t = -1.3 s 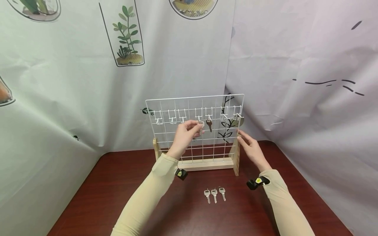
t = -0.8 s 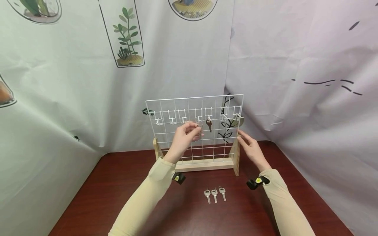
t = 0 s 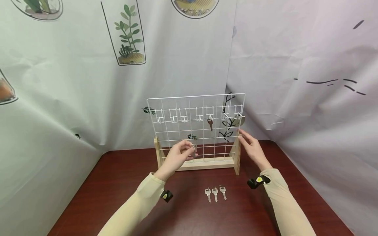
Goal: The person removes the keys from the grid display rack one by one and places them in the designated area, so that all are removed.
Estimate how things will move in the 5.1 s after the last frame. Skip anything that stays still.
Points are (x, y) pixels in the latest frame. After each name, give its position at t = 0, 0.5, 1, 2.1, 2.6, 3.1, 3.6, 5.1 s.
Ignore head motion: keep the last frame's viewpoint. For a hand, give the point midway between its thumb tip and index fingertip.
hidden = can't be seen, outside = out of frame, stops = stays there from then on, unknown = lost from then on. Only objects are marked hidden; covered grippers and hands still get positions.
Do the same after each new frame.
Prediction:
silver key: (195, 149) (193, 164) (195, 180) (199, 194) (200, 194) (200, 195) (198, 196) (199, 193)
left hand: (192, 150) (190, 165) (192, 182) (196, 195) (196, 195) (197, 194) (201, 197) (196, 191)

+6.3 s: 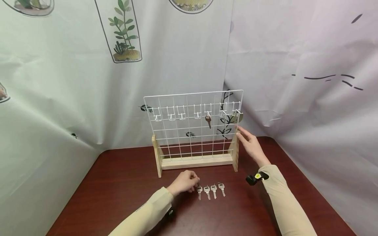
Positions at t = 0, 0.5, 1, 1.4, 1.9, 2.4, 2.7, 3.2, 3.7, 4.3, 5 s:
silver key: (209, 121) (209, 121) (209, 121) (209, 121) (209, 121) (209, 121) (210, 123) (213, 124) (214, 123) (208, 134) (194, 154)
left hand: (196, 183) (196, 162) (201, 144) (203, 133) (206, 125) (209, 121) (208, 119) (209, 120) (210, 120) (204, 132) (191, 151)

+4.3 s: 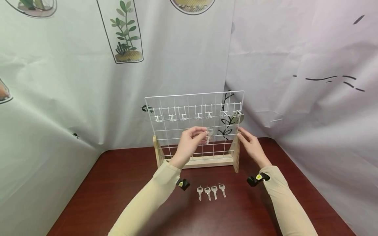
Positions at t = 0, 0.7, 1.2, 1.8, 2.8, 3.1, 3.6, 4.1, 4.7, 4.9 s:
silver key: (209, 135) (195, 155) (188, 168) (182, 179) (183, 194) (185, 194) (186, 194) (190, 192) (194, 191) (194, 191)
left hand: (205, 133) (191, 151) (185, 166) (180, 177) (183, 191) (184, 192) (185, 192) (188, 189) (190, 189) (191, 189)

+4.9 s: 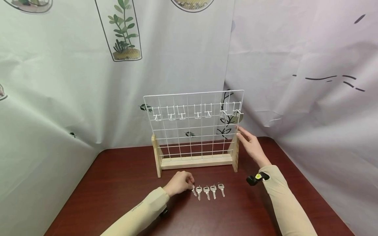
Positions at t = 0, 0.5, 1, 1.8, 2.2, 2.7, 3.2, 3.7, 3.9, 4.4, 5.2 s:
left hand: (190, 188) (192, 190) (191, 191) (191, 191) (190, 178) (198, 158) (210, 140) (220, 129) (221, 126) (227, 122) (227, 120)

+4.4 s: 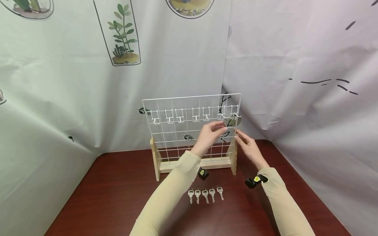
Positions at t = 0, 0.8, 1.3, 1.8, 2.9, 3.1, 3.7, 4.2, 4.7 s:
silver key: (223, 124) (226, 126) (226, 128) (213, 142) (184, 174) (184, 180) (184, 191) (184, 195) (184, 194)
left hand: (225, 125) (224, 123) (224, 124) (211, 138) (179, 171) (180, 177) (179, 190) (180, 193) (180, 193)

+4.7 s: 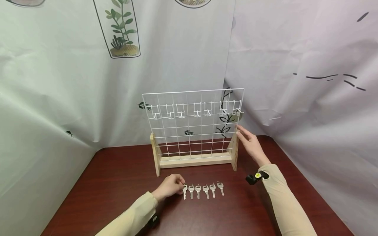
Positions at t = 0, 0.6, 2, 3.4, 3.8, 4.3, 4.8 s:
left hand: (181, 190) (181, 189) (181, 190) (177, 170) (189, 156) (201, 143) (212, 136)

